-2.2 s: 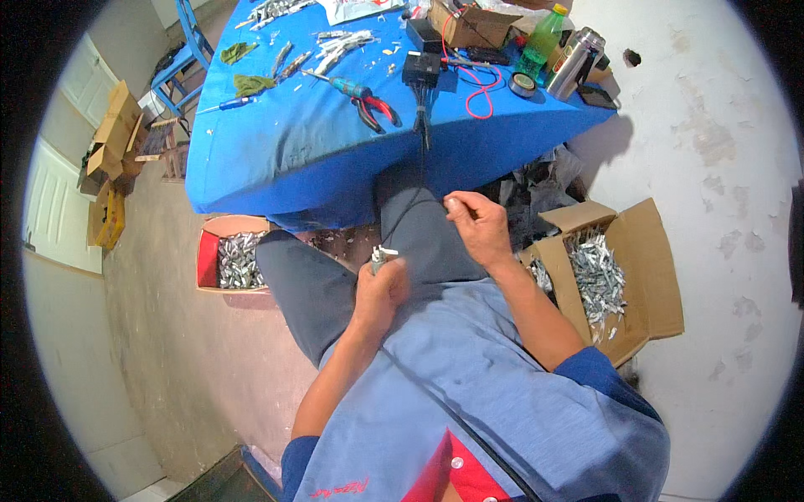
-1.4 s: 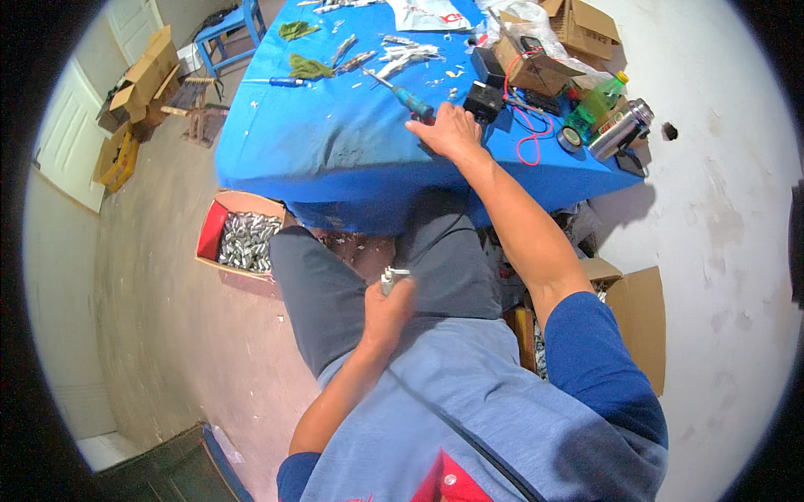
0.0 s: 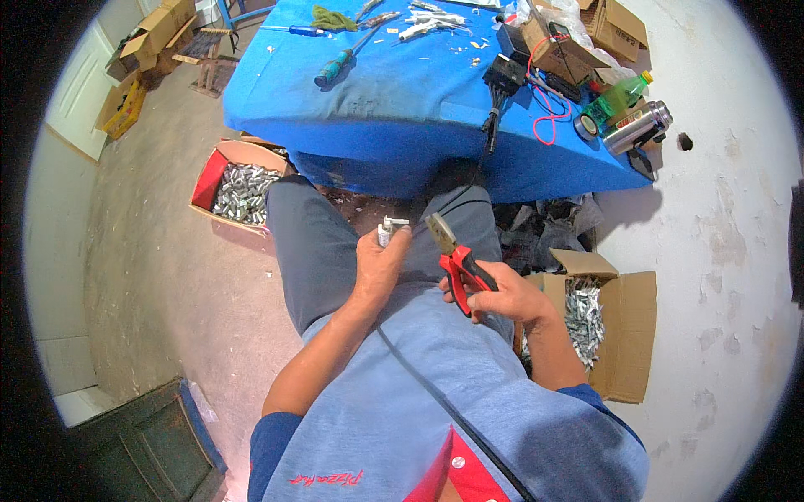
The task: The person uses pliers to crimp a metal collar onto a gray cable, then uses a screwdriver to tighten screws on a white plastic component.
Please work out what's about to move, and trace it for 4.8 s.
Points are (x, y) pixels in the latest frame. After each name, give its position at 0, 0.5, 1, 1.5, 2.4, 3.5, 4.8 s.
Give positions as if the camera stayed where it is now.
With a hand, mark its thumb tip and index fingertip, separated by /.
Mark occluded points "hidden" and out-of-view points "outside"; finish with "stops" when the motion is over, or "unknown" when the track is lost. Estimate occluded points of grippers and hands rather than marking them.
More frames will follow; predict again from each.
red and black pliers: (457, 261) (452, 264) (438, 259) (434, 262) (512, 199) (424, 192) (457, 256)
short gray cable piece with metal collar: (386, 232) (390, 234) (392, 236) (393, 238) (382, 239) (424, 262) (413, 256)
left hand: (405, 231)/(405, 245) (411, 233)/(411, 244) (407, 235)/(410, 234) (406, 239)/(408, 236) (396, 236)/(392, 247) (441, 269)/(427, 270) (419, 264)/(417, 258)
right hand: (471, 304)/(447, 280) (463, 303)/(447, 261) (483, 288)/(429, 280) (477, 288)/(423, 282) (503, 246)/(490, 213) (425, 233)/(410, 206) (481, 283)/(474, 244)

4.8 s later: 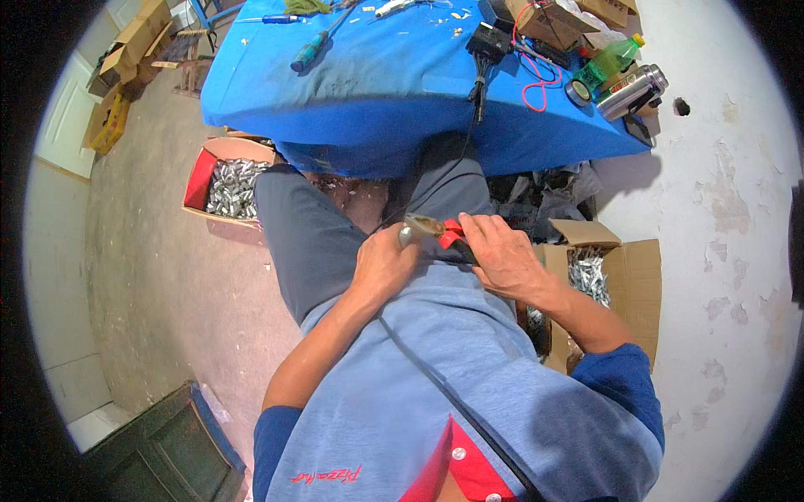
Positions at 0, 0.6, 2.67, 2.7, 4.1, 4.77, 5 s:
red and black pliers: (451, 232) (453, 229) (443, 203) (440, 201) (467, 252) stops
left hand: (412, 243)/(411, 237) (422, 239)/(416, 244) (437, 242)/(419, 245) (437, 244)/(419, 244) (418, 235)/(407, 235) stops
right hand: (478, 258)/(468, 218) (477, 257)/(468, 218) (441, 235)/(434, 225) (438, 233)/(431, 223) (494, 285)/(480, 283) (485, 286)/(492, 284) (487, 283)/(481, 285)

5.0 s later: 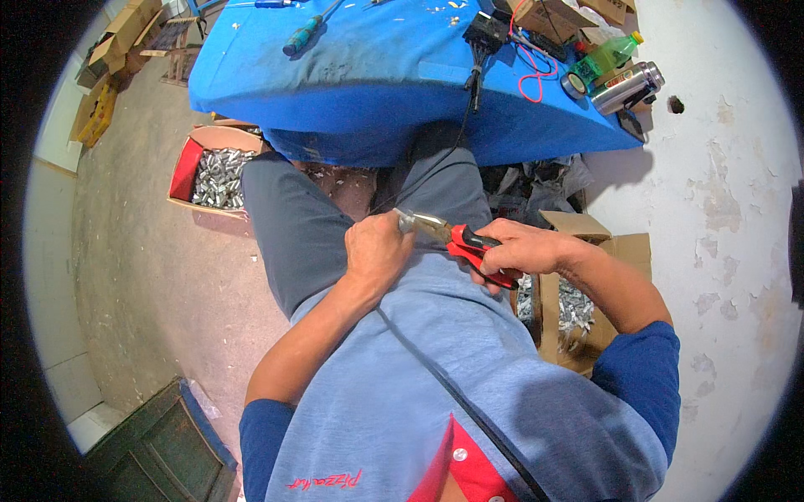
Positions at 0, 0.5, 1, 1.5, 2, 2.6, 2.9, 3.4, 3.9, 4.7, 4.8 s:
red and black pliers: (460, 240) (464, 240) (469, 241) (468, 243) (453, 246) (429, 188) (430, 190) (467, 239) (465, 242) (464, 256) (460, 256)
left hand: (411, 231)/(397, 230) (414, 232)/(403, 229) (415, 237)/(407, 233) (417, 239)/(405, 235) (416, 223)/(406, 233) (423, 233)/(410, 238) (430, 242)/(418, 250) (422, 228)/(410, 237) (417, 237)/(413, 232) (419, 230)/(401, 239) (418, 228)/(400, 238)
right hand: (483, 274)/(476, 275) (495, 271)/(478, 274) (507, 268)/(488, 271) (498, 271)/(490, 275) (474, 278)/(457, 272) (418, 227)/(416, 200) (431, 225)/(418, 203) (493, 264)/(467, 258) (500, 267)/(469, 264) (494, 278)/(490, 282) (491, 275)/(487, 269)

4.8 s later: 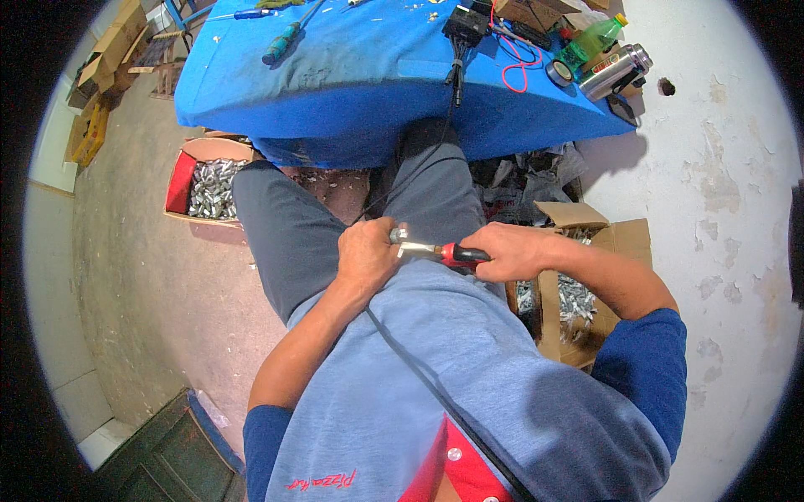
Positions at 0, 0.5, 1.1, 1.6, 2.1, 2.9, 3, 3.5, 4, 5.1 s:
red and black pliers: (451, 254) (442, 247) (446, 244) (448, 218) (447, 206) (388, 87) (417, 68) (434, 197) (435, 191) (403, 180)
short gray cable piece with metal collar: (397, 235) (389, 232) (395, 230) (395, 223) (402, 227) (406, 238) (403, 232) (375, 217) (371, 212) (396, 231)
left hand: (407, 227)/(390, 238) (398, 224)/(386, 233) (402, 222)/(389, 230) (388, 227)/(385, 223) (399, 233)/(391, 234) (420, 248)/(408, 262) (420, 239)/(409, 256) (405, 219)/(382, 242) (393, 211)/(383, 240) (424, 238)/(409, 253)
right hand: (483, 271)/(479, 265) (475, 265)/(466, 256) (478, 264)/(477, 254) (479, 216)/(465, 197) (471, 191)/(460, 177) (419, 101)/(407, 70) (431, 118)/(418, 101) (453, 224)/(431, 195) (438, 231)/(420, 212) (406, 229)/(387, 202)

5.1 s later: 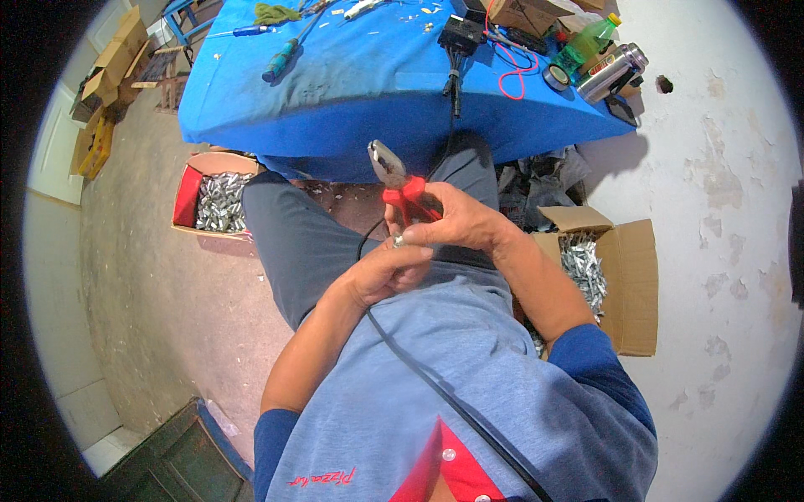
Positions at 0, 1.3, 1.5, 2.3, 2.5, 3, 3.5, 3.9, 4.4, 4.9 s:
red and black pliers: (403, 192) (432, 186) (449, 189) (444, 237) (444, 239) (450, 238) (451, 240) (455, 248) (453, 238) (425, 144)
left hand: (426, 249)/(411, 263) (434, 248)/(440, 252) (428, 243)/(423, 257) (427, 248)/(418, 257) (424, 250)/(419, 253) (424, 247)/(428, 254) (423, 246)/(422, 253) (424, 252)/(429, 250) (424, 249)/(417, 266) (416, 241)/(403, 260)
right hand: (407, 240)/(389, 214) (427, 224)/(417, 215) (449, 229)/(435, 202) (473, 264)/(443, 229) (475, 264)/(448, 233) (483, 262)/(459, 230) (482, 264)/(464, 231) (475, 269)/(460, 237) (469, 271)/(452, 241) (424, 168)/(419, 151)

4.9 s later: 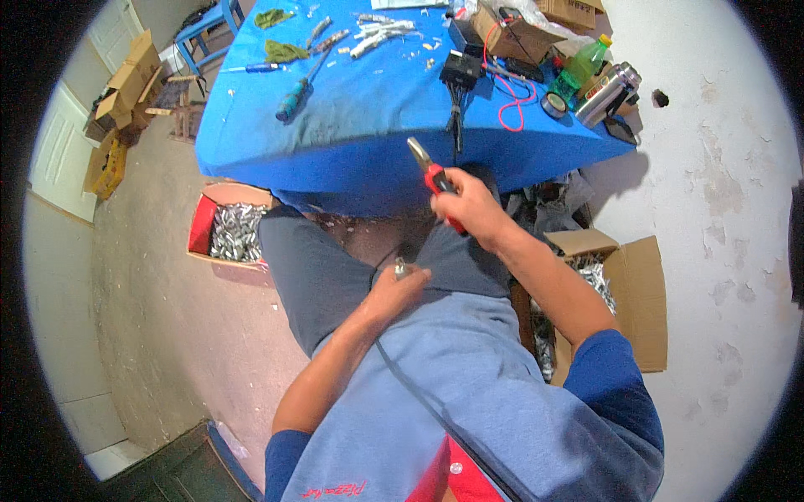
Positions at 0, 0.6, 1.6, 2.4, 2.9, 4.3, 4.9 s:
red and black pliers: (436, 179) (409, 94) stops
left hand: (428, 272)/(415, 289) (411, 259)/(407, 277) (405, 246)/(409, 261) (566, 322)/(551, 314) (583, 330)/(568, 321) (610, 337)/(595, 328) (611, 335)/(595, 326)
right hand: (435, 203)/(430, 186) (377, 163)/(384, 162) (327, 254)/(329, 256) (306, 389)/(318, 393) (321, 357)/(335, 366) (352, 330)/(357, 336) (344, 331)/(352, 339)

